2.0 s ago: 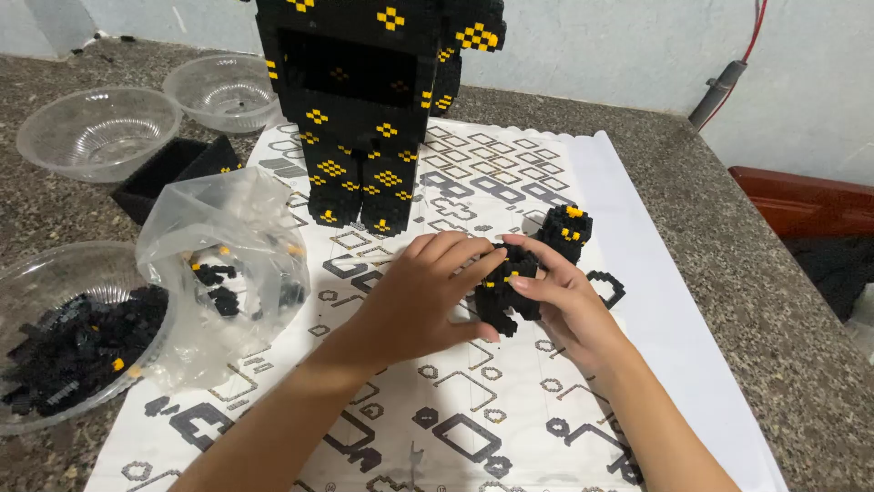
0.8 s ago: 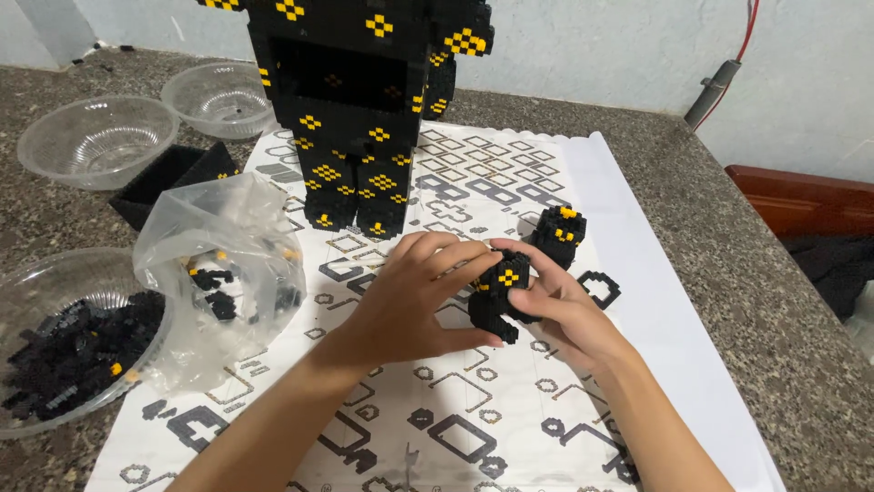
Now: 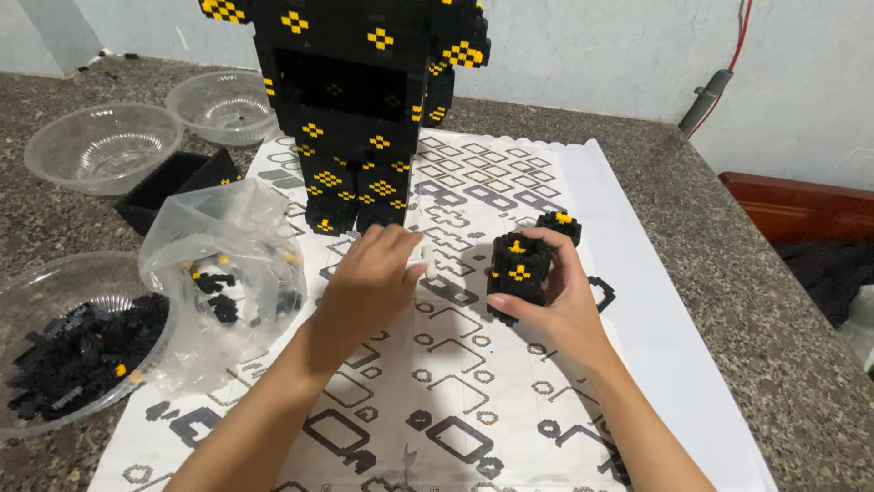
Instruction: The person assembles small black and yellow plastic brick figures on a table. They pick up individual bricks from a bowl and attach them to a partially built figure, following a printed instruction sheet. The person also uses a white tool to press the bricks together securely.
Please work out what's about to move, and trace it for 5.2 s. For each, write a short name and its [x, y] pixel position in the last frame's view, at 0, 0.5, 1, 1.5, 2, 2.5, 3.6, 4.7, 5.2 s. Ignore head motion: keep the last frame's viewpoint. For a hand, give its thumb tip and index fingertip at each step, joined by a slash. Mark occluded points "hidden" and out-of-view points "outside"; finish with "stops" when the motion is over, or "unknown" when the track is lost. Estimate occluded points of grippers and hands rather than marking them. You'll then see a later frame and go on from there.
small white plastic hammer: [419, 258] [500, 255] [504, 249] [518, 258] [472, 274] [468, 271] [516, 253] [527, 265] [516, 272]
left hand: [431, 272]/[425, 239] [477, 271]/[485, 256] [494, 260]/[498, 243] [512, 274]/[509, 276] [522, 309]/[474, 300] [497, 285]/[482, 285] [508, 274]/[495, 264] [493, 288]/[513, 265] [501, 259]/[510, 242]
right hand: [488, 305]/[523, 236] [487, 308]/[520, 236] [485, 312]/[521, 238] [483, 319]/[515, 247] [499, 285]/[514, 239] [497, 284]/[499, 250] [496, 293]/[515, 261] [498, 301]/[509, 268] [485, 305]/[504, 272]

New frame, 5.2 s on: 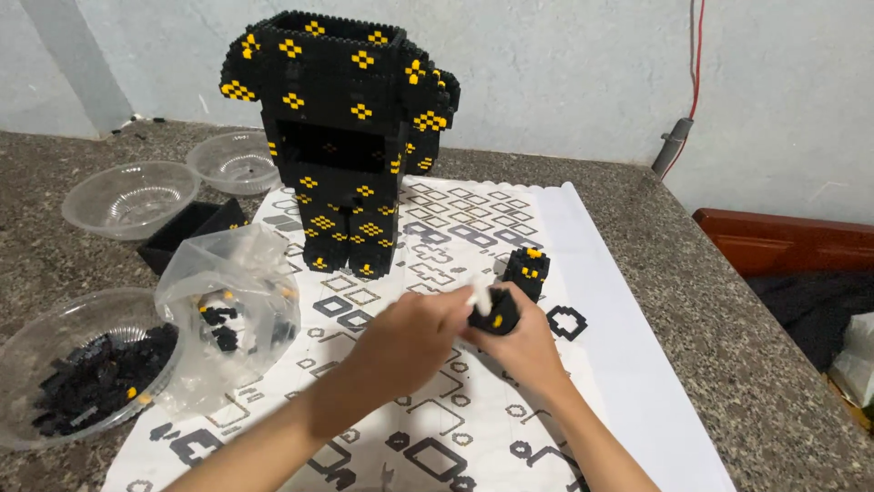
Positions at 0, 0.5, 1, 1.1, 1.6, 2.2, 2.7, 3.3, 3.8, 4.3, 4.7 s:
partly built black and yellow brick piece: [496, 313] [492, 316] [494, 313] [491, 316] [491, 324] [495, 324] [488, 327] [486, 329] [484, 326] [480, 328] [481, 319]
small white plastic hammer: [477, 298] [476, 306] [477, 303] [468, 272] [472, 276] [479, 305] [461, 304] [462, 309] [459, 327] [449, 360] [440, 328]
left hand: [462, 287]/[473, 273] [462, 307]/[470, 310] [462, 313]/[471, 315] [454, 291]/[464, 272] [465, 288]/[464, 290] [493, 321]/[485, 305] [484, 326]/[478, 303] [478, 320]/[480, 308] [454, 309]/[468, 300] [465, 315]/[465, 305] [459, 304]/[462, 300]
right hand: [459, 331]/[478, 302] [457, 333]/[480, 304] [464, 330]/[478, 301] [457, 332]/[479, 303] [456, 333]/[474, 310] [459, 347]/[472, 305] [457, 358]/[464, 305] [452, 353]/[463, 311] [444, 357]/[467, 295] [439, 354]/[461, 299] [462, 334]/[473, 278]

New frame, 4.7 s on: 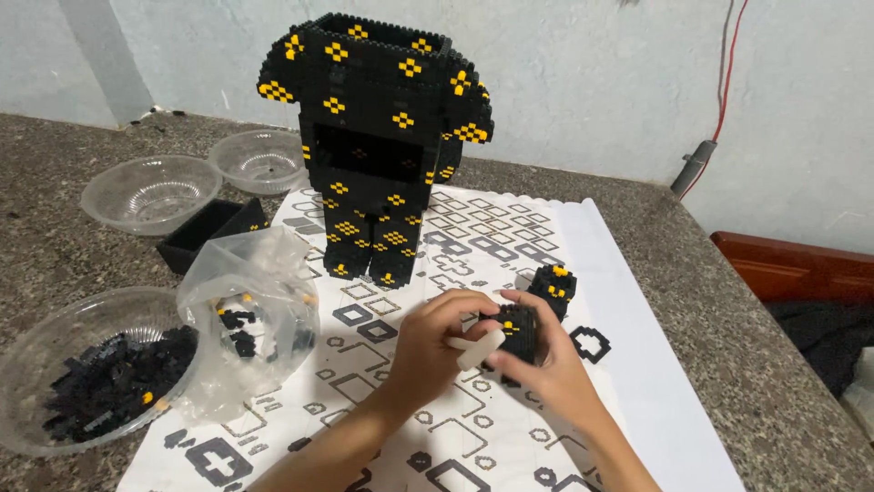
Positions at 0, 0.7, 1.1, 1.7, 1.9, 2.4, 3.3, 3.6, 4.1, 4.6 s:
partly built black and yellow brick piece: [513, 339] [519, 339] [523, 337] [518, 331] [519, 337] [510, 330] [510, 330] [511, 327] [512, 329] [519, 319]
small white plastic hammer: [472, 347] [479, 303] [498, 235] [496, 309] [504, 316] [496, 272] [468, 268] [483, 238] [478, 274] [464, 268]
left hand: [493, 323]/[496, 318] [502, 328]/[502, 297] [475, 252]/[483, 282] [484, 324]/[490, 305] [463, 340]/[496, 318] [488, 295]/[500, 280] [475, 283]/[488, 269] [478, 266]/[495, 212] [477, 290]/[505, 276] [458, 282]/[477, 307]
right hand: [492, 353]/[503, 295] [493, 347]/[491, 320] [495, 347]/[498, 306] [488, 358]/[501, 301] [492, 357]/[499, 307] [475, 353]/[508, 296] [492, 351]/[494, 307] [495, 342]/[494, 309] [489, 354]/[500, 306] [492, 341]/[523, 280]

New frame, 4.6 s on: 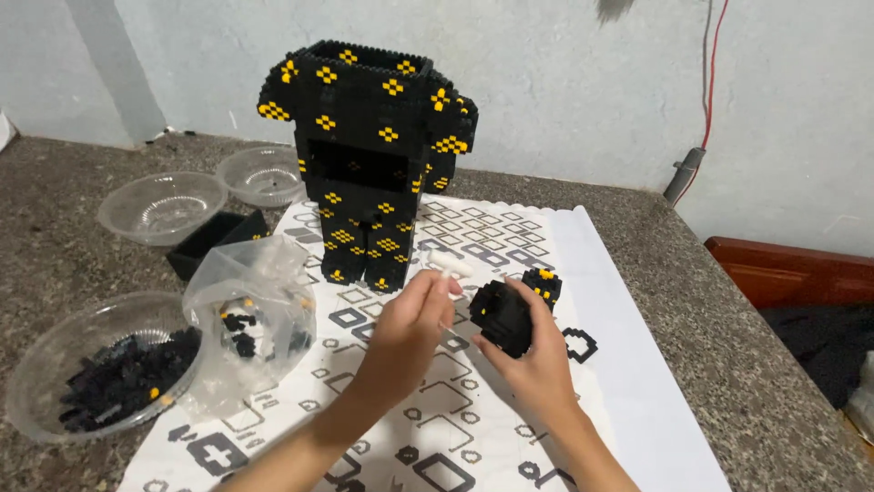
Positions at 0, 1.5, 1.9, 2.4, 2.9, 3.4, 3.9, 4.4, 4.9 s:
partly built black and yellow brick piece: [501, 318] [488, 336] [483, 334] [491, 327] [502, 328] [491, 343] stops
small white plastic hammer: [447, 269] [478, 256] [463, 293] [450, 249] [472, 301] [486, 269] [489, 292] [486, 316] [485, 288]
left hand: [440, 282]/[460, 307] [461, 265]/[481, 255] [449, 288]/[445, 331] [430, 259]/[435, 295] [478, 316]/[487, 316] [485, 278]/[494, 270] [475, 297]/[451, 334] [468, 329]/[463, 324] [468, 299]/[465, 296]
right hand: [476, 339]/[504, 281] [471, 365]/[473, 304] [464, 360]/[473, 335] [461, 347]/[486, 295] [459, 351]/[493, 293] [466, 339]/[477, 329] [466, 346]/[474, 325] [462, 356]/[472, 330] [466, 344]/[476, 325]

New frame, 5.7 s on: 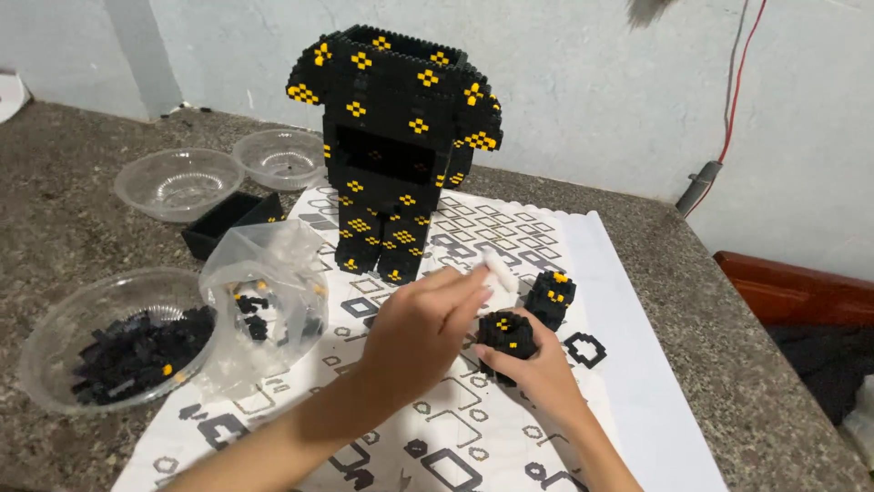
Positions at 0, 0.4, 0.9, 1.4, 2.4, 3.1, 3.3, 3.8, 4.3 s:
small white plastic hammer: [493, 272] [493, 304] [500, 319] [511, 354] [483, 279] [486, 307] [485, 311] [481, 318] [475, 312]
left hand: [480, 292]/[486, 266] [467, 321]/[463, 343] [480, 338]/[494, 322] [486, 384]/[506, 339] [486, 291]/[489, 287] [504, 331]/[482, 329] [505, 331]/[488, 322] [498, 332]/[490, 333] [494, 328]/[495, 313]
right hand: [477, 347]/[490, 329] [482, 348]/[500, 317] [489, 354]/[507, 310] [503, 338]/[503, 313] [487, 336]/[503, 313] [477, 355]/[492, 305] [474, 358]/[489, 312] [473, 363]/[481, 318] [491, 340]/[489, 306]

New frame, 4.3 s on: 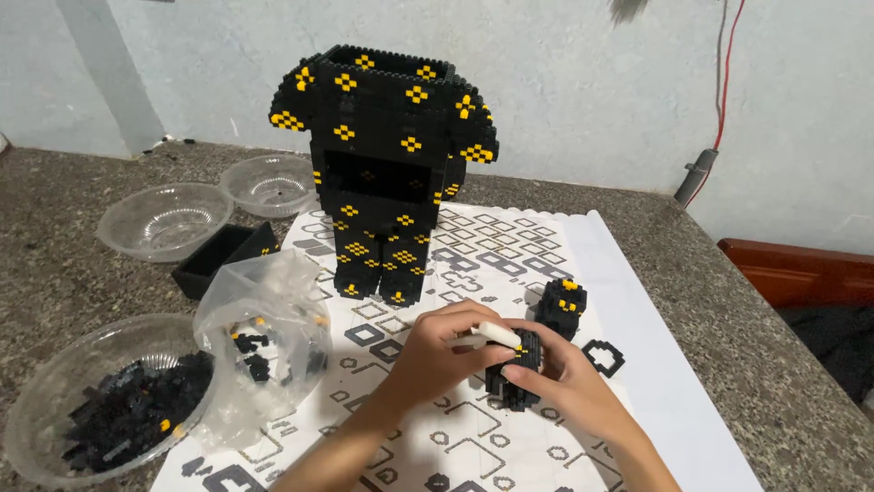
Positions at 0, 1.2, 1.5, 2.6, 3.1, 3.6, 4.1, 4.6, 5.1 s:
partly built black and yellow brick piece: [516, 369] [514, 384] [513, 394] [508, 381] [511, 393] [518, 398] stops
small white plastic hammer: [488, 336] [480, 325] [482, 338] hidden hidden hidden hidden [446, 324] [446, 324]
left hand: [510, 351]/[509, 335] [499, 347]/[507, 345] [505, 363]/[517, 350] [488, 364]/[514, 340] [489, 367]/[511, 343] [505, 381]/[523, 359] [524, 394]/[523, 371] [500, 391]/[526, 365] [504, 402]/[524, 372]
right hand: [506, 362]/[500, 324] [520, 381]/[500, 340] [529, 392]/[499, 344] [498, 377]/[484, 347] [502, 351]/[481, 359] [505, 414]/[485, 350] [512, 425]/[492, 346] [503, 413]/[488, 344] [510, 421]/[478, 356]

